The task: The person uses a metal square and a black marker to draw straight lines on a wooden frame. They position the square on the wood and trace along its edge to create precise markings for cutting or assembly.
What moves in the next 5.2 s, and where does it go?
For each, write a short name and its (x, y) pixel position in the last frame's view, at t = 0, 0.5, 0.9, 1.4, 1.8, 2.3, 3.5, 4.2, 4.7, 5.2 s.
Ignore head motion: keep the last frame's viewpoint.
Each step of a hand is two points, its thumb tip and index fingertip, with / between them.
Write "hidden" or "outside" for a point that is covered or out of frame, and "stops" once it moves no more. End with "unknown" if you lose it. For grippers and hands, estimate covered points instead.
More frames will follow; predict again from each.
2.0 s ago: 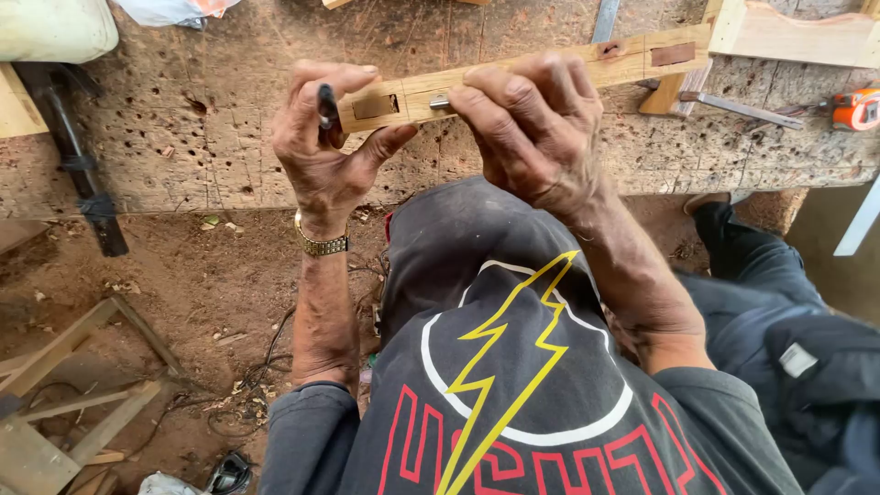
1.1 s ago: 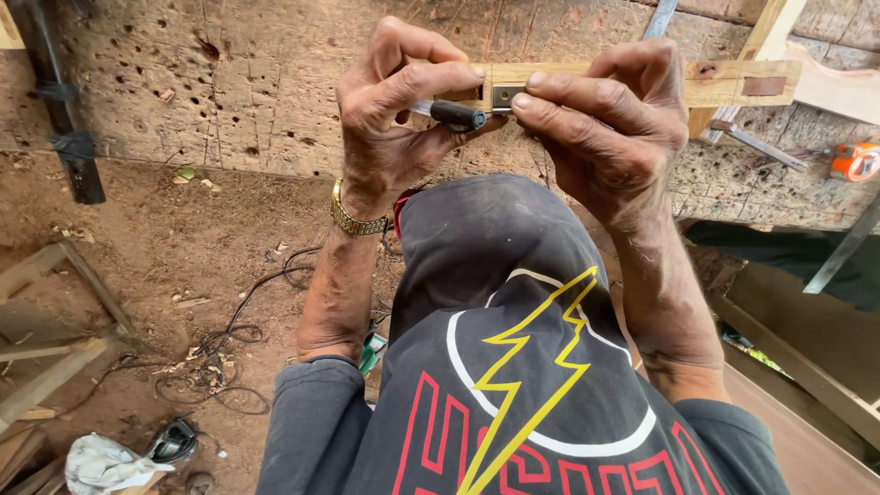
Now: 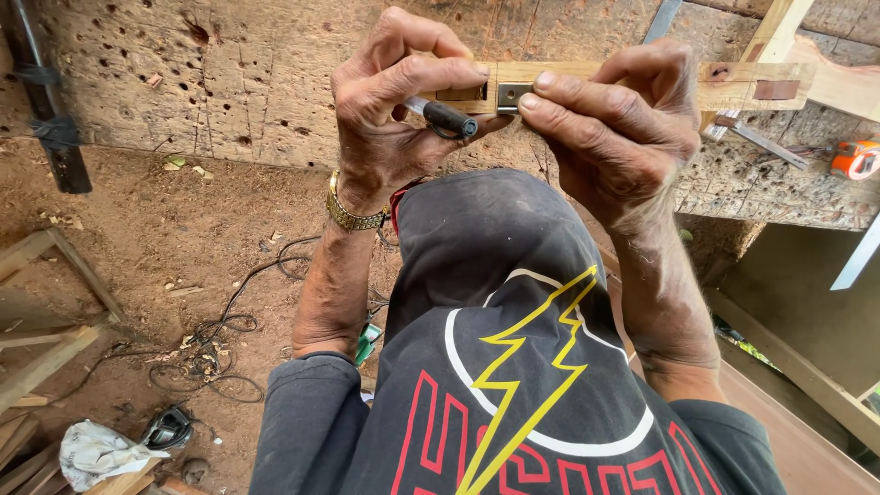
wooden frame with a dark knot on its edge: (612, 87) (616, 87) (613, 79) (644, 90) (652, 93) (655, 96) (657, 99) (657, 106) stops
small metal hinge: (516, 96) (518, 96) (515, 92) (529, 107) (529, 105) (529, 109) (534, 114) stops
pen with black cap: (440, 115) (469, 123) (486, 154) (504, 184) (503, 185) (494, 185) (875, 196) (675, 210) stops
left hand: (508, 118)/(481, 72) (505, 128)/(482, 72) (504, 109)/(500, 90) (506, 126)/(515, 108) (509, 128)/(513, 109) (506, 122)/(524, 107) (532, 140)/(528, 126) (530, 139)/(542, 118) (526, 145)/(540, 123) (525, 142)/(538, 125)
right hand: (528, 114)/(523, 98) (518, 109)/(524, 100) (532, 110)/(523, 102) (564, 122)/(562, 120) (569, 126)/(563, 122) (565, 132)/(563, 131) outside/(773, 185) (613, 151)/(645, 158) (616, 137)/(642, 172) (606, 140)/(643, 179)

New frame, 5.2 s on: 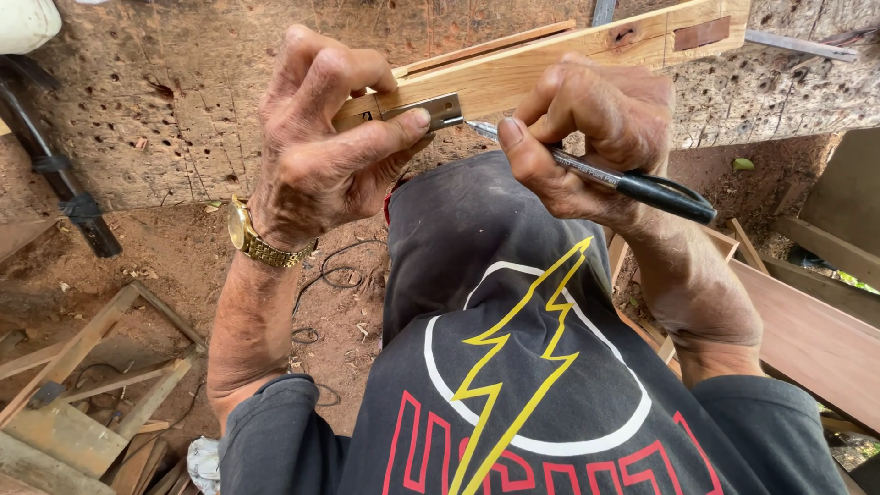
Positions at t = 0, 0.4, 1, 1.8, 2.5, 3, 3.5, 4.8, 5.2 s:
wooden frame with a dark knot on its edge: (540, 67) (540, 68) (542, 67) (545, 41) (515, 51) outside (558, 28) (648, 4) (637, 8)
small metal hinge: (430, 113) (430, 114) (431, 113) (433, 86) (273, 71) (266, 58) (266, 58) hidden hidden
pen with black cap: (591, 170) (589, 170) (592, 171) (766, 34) outside outside hidden (678, 60) (704, 87)
metal try square with black handle: (602, 12) (602, 12) (602, 12) (602, 12) (602, 12) (602, 12) (602, 12) outside outside
left hand: (430, 139)/(425, 121) (439, 139)/(425, 121) (439, 139)/(425, 121) (441, 114)/(428, 99) (279, 80)/(279, 95) (437, 33)/outside (489, 51)/outside (571, 149)/(689, 1) (563, 105)/outside
right hand: (503, 116)/(553, 147) (499, 117)/(551, 145) (501, 115)/(547, 139) outside outside outside (581, 82)/(612, 93) (607, 67)/(616, 70) (620, 97)/(615, 84)

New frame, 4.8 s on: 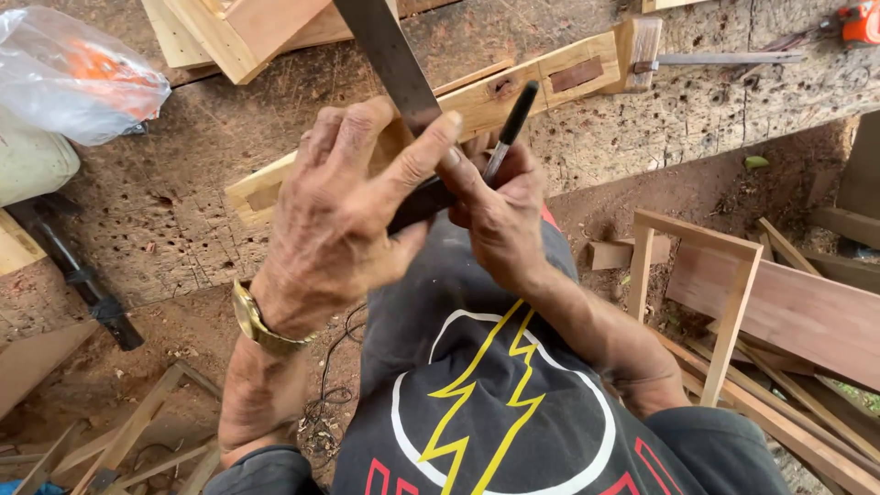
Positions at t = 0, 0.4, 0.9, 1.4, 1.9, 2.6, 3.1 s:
wooden frame with a dark knot on its edge: (433, 124) (430, 126) (424, 127) (421, 130) (401, 141) (394, 140) (391, 137)
pen with black cap: (506, 138) (525, 156) (525, 163) (520, 165) (570, 195) (549, 199) (553, 207)
metal try square with black handle: (406, 83) (421, 69) (423, 57) (421, 59) (394, 31) (379, 28) (384, 23)
left hand: (429, 226)/(445, 124) (412, 196)/(453, 118) (400, 206)/(454, 130) (401, 208)/(453, 132) (391, 217)/(439, 137) (385, 214)/(433, 137) (396, 213)/(434, 135)
right hand: (450, 156)/(465, 152) (459, 179)/(461, 166) (463, 181)/(459, 187) (462, 184)/(456, 191) (508, 164)/(489, 185) (471, 170)/(484, 137) (477, 169)/(484, 151)

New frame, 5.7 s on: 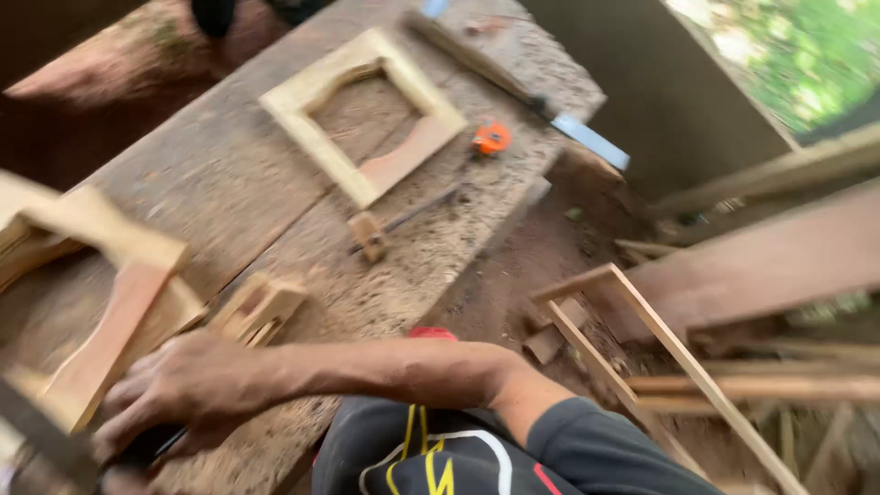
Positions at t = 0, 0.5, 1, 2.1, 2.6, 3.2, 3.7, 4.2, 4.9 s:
wooden frame with a dark knot on its edge: hidden (86, 436) (94, 445) (80, 448) (83, 444) (89, 440) (92, 441) (87, 438) (110, 416)
metal try square with black handle: (55, 443) (37, 376) (18, 413) (25, 414) (34, 411) (22, 409) (25, 409) (25, 410) (283, 382)
right hand: (161, 465)/(104, 448) (175, 467)/(107, 402) (187, 455)/(92, 455) (175, 459)/(85, 459) (175, 455)/(87, 457) (183, 456)/(103, 447) (190, 458)/(111, 449) (184, 458)/(106, 445) (294, 362)/(286, 351)

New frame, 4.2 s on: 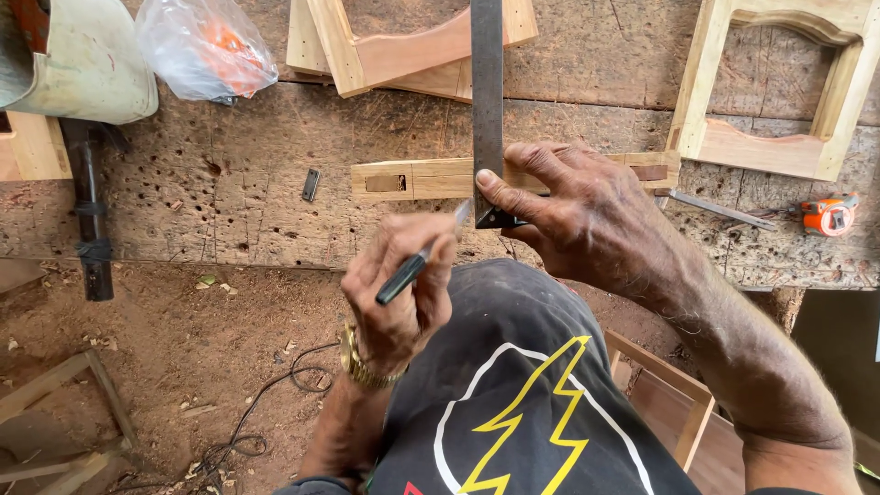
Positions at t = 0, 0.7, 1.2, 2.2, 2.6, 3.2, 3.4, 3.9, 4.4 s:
wooden frame with a dark knot on its edge: (516, 175) (512, 165) outside outside stops
pale wooden frame with a pink rail: (773, 80) (773, 80) (773, 80) outside (751, 112) (521, 218) (535, 222) (535, 210) (512, 210)
small metal hinge: (311, 184) (311, 184) (311, 184) (311, 184) (311, 184) (272, 195) (255, 200) (454, 237) (446, 239)
pen with black cap: (419, 257) (335, 174) (250, 76) (290, 217) (308, 215) (324, 200) (223, 236) (459, 287) (433, 293)
metal try square with black handle: (488, 103) (622, 268) (544, 199) (587, 192) stops
left hand: (449, 238)/(445, 227) (413, 169)/(379, 138) (256, 13)/(249, 11) (323, 218)/(306, 225) (328, 227)/(307, 217) (312, 212)/(311, 212) (262, 218)/(280, 223) (425, 249)/(423, 237) (412, 266)/(426, 234)
right hand: (504, 244)/(480, 182) (626, 253)/(647, 243) (555, 270)/(567, 246) (663, 95)/(692, 92) (626, 148)/(643, 122) (524, 216)/(519, 209) (516, 231)/(521, 203) (532, 302)/(514, 311) (463, 320)/(476, 254)

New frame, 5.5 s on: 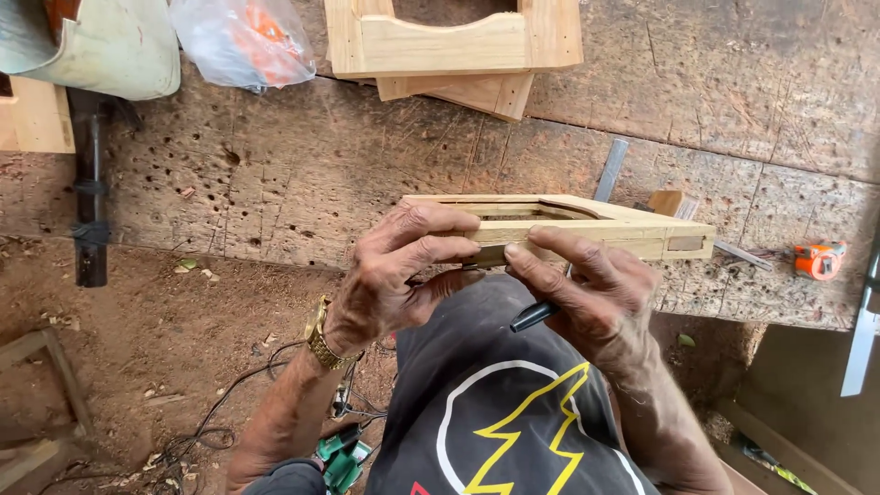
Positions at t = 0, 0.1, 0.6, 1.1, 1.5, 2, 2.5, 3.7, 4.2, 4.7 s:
pale wooden frame with a pink rail: (557, 231) (553, 230) (543, 234) (541, 234) (544, 236) (550, 236) (554, 237) (582, 231) (584, 228) (581, 224)
small metal hinge: (488, 256) (489, 257) (494, 258) (491, 258) (493, 258) (494, 260) (495, 262) (514, 254) stops
pen with black cap: (543, 308) (542, 313) (547, 317) (544, 319) (544, 323) (546, 327) (546, 329) (786, 383) (625, 328) (620, 327)
left hand: (481, 278)/(474, 244) (483, 282)/(471, 245) (486, 276)/(463, 244) (484, 275)/(464, 238) (486, 273)/(466, 227) (485, 272)/(469, 231) (489, 276)/(475, 240) (484, 268)/(505, 263) stops
right hand: (514, 282)/(514, 254) (517, 279)/(512, 255) (521, 271)/(516, 256) (521, 283)/(509, 262) (527, 280)/(510, 262) (526, 283)/(512, 267) (534, 287)/(513, 267) (823, 401)/(740, 343) (567, 289)/(595, 276) (552, 277)/(571, 271)

